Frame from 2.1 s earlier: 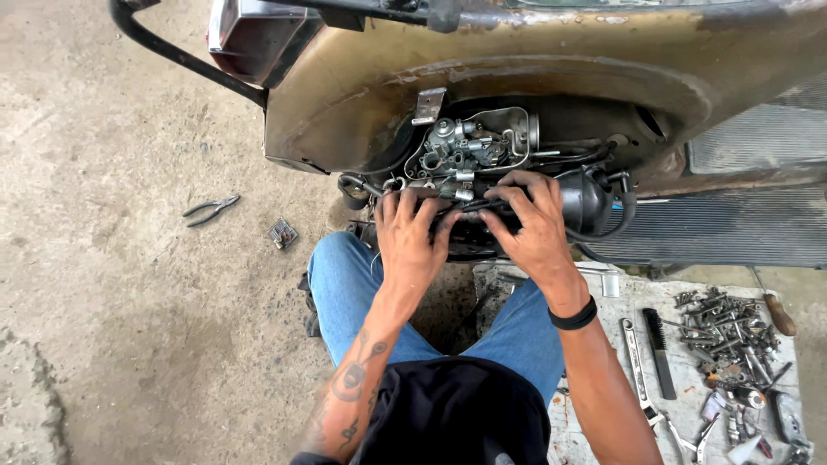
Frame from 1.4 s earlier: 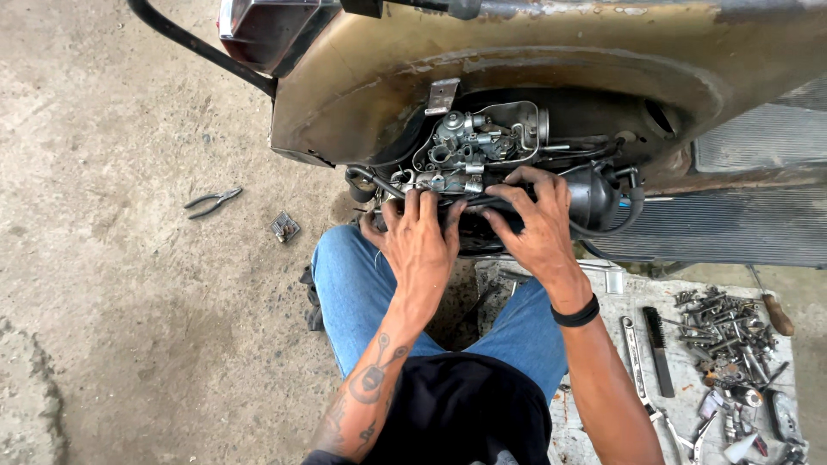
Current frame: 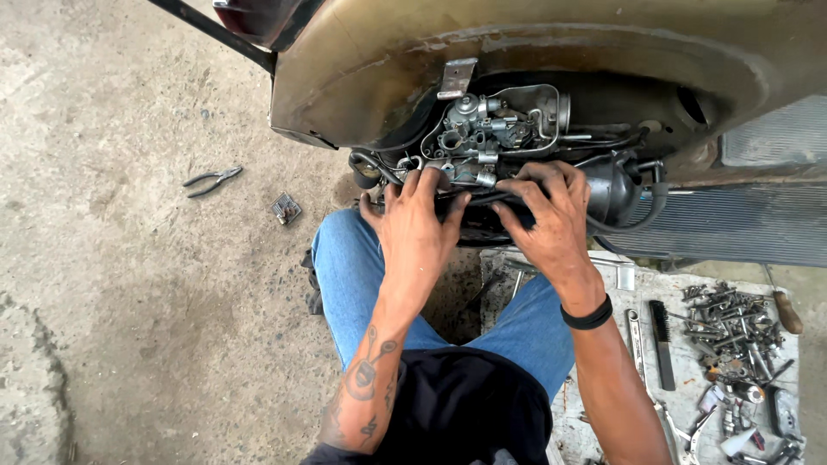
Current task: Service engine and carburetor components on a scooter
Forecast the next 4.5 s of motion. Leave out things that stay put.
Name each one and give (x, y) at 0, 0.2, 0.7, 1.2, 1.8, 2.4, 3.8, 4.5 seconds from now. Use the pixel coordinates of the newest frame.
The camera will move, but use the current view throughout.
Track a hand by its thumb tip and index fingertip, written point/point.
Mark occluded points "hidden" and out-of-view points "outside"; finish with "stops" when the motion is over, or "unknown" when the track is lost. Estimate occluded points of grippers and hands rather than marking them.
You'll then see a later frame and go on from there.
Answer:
blue-handled screwdriver: (656, 190) (656, 190) (656, 190) (656, 190) (656, 190) (656, 190) (656, 190) (619, 197)
left hand: (466, 202)/(441, 187) (464, 204)/(442, 197) (458, 206)/(435, 200) (461, 205)/(434, 200) (463, 206)/(443, 192) (468, 199)/(454, 196) (468, 202)/(459, 172) (523, 183)/(450, 174)
right hand: (494, 203)/(501, 186) (497, 202)/(498, 187) (493, 205)/(518, 164) (500, 204)/(528, 152) (509, 193)/(505, 180) (500, 196)/(513, 184) (531, 200)/(523, 139) (639, 199)/(626, 205)

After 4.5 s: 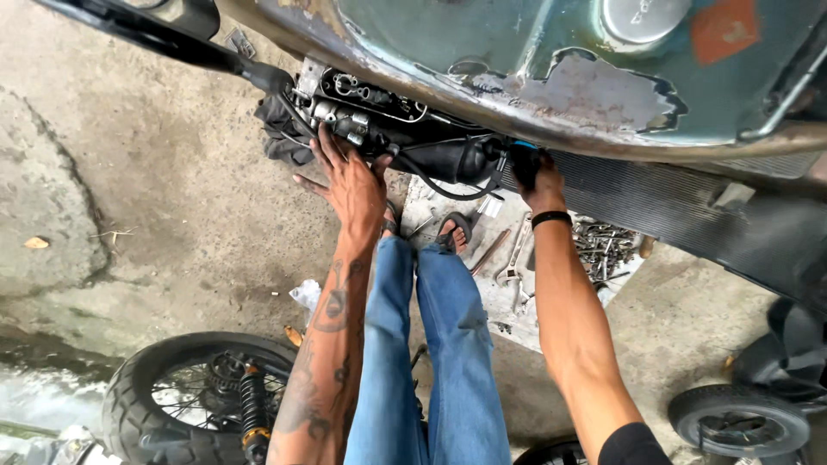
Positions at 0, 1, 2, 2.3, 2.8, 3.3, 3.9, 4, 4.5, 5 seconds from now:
blue-handled screwdriver: (526, 146) (501, 259) (487, 246) (478, 248) stops
T-shaped socket wrench: hidden hidden (456, 190) (456, 190) (454, 187) (511, 241) (502, 231) stops
small bent metal wrench: hidden (427, 231) (427, 231) (427, 231) (440, 255) (491, 262) (494, 257) (494, 257) hidden hidden
small open-end spanner: hidden hidden hidden hidden (436, 195) (436, 195) (426, 186) (422, 188) (440, 253) hidden
left hand: (390, 160)/(335, 139) (433, 207)/(386, 167) (418, 264)/(409, 257) (442, 226)/(432, 224) (445, 208)/(438, 203) (499, 259)/(492, 251) (423, 190)/(411, 177) (420, 190)/(409, 180) (443, 254)/(439, 251) (372, 181)/(380, 183)
right hand: (542, 152)/(534, 151) (498, 259)/(502, 267) (485, 258)/(494, 258) (424, 248)/(430, 249) (440, 254)/(446, 255) (495, 268)/(496, 262) (461, 250)/(463, 244) (458, 247)/(459, 241) (465, 255)/(465, 251) (396, 197)/(394, 189)

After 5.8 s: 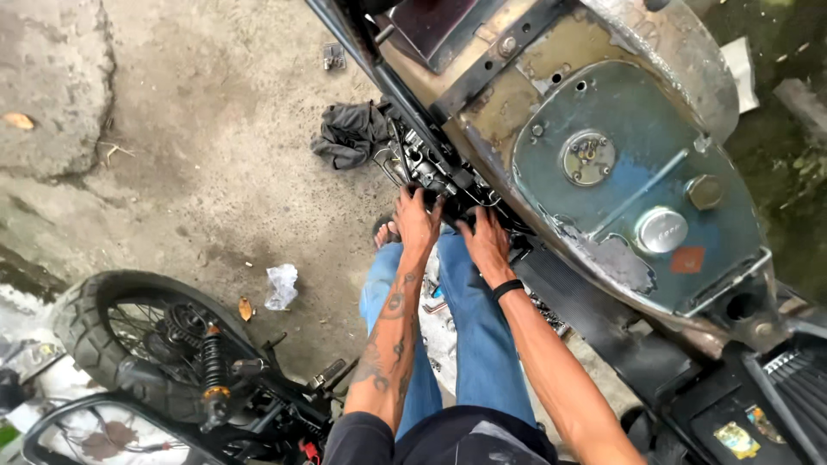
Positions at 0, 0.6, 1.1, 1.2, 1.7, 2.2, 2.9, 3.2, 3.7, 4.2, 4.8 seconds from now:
left hand: (441, 196)/(427, 193) (447, 175)/(432, 163) (446, 163)/(441, 150) (447, 157)/(441, 151) (432, 151)/(433, 140) (427, 164)/(437, 147) (443, 155)/(427, 134) (439, 150)/(434, 133) (440, 138)/(424, 122) (441, 136)/(428, 121) (432, 147)/(433, 135)
right hand: (459, 218)/(472, 206) (471, 208)/(485, 204) (471, 205)/(486, 183) (470, 203)/(482, 183) (482, 195)/(493, 184) stops

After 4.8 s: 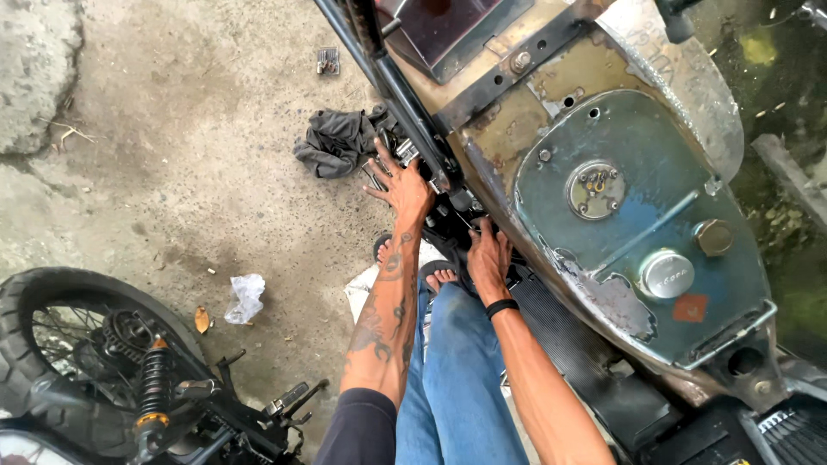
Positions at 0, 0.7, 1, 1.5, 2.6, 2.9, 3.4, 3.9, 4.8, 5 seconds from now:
left hand: (421, 172)/(423, 160) (423, 175)/(423, 157) (422, 172)/(424, 153) (422, 169)/(426, 157) (428, 156)/(418, 150) (419, 159)/(403, 142) (427, 163)/(415, 151) (423, 162)/(419, 150) (424, 153)/(414, 147) (426, 152)/(410, 136)

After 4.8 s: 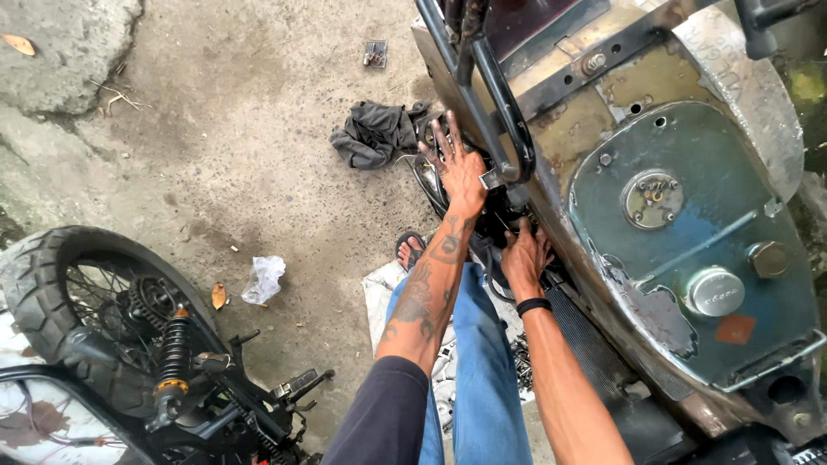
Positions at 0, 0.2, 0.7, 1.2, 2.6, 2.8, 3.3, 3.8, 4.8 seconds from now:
left hand: (473, 155)/(463, 148) (476, 154)/(460, 138) (431, 178)/(427, 170) (426, 183)/(413, 170) (496, 180)/(495, 175) (495, 175)/(492, 176) (475, 213)/(473, 197) (436, 207)/(415, 199) (412, 178)/(410, 170)

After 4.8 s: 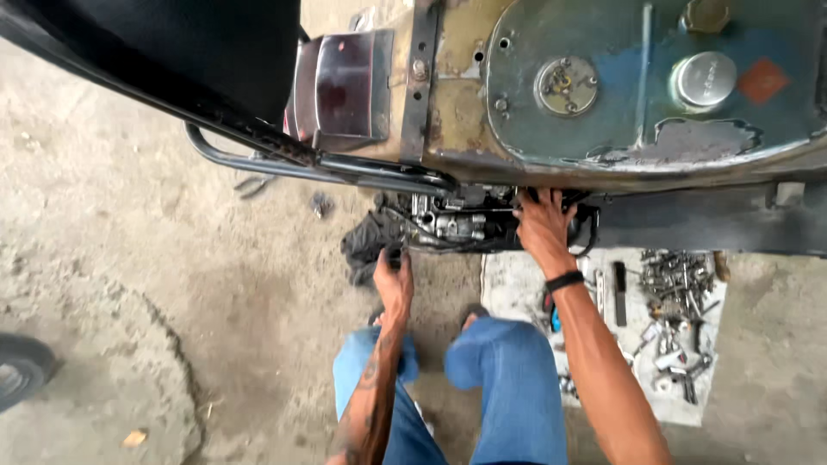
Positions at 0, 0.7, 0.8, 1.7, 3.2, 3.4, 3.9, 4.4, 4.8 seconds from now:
left hand: (403, 256)/(398, 251) (407, 258)/(410, 248) (408, 262)/(409, 252) (404, 248)/(404, 237) (408, 249)/(408, 241) (407, 241)/(409, 234) (408, 244)/(406, 239) (409, 247)/(407, 247) (410, 249)/(407, 247)
right hand: (517, 225)/(520, 198) (510, 219)/(517, 211) (499, 229)/(507, 226) (418, 264)/(422, 256) (429, 269)/(423, 259) (431, 270)/(425, 259) (441, 263)/(427, 259) stops

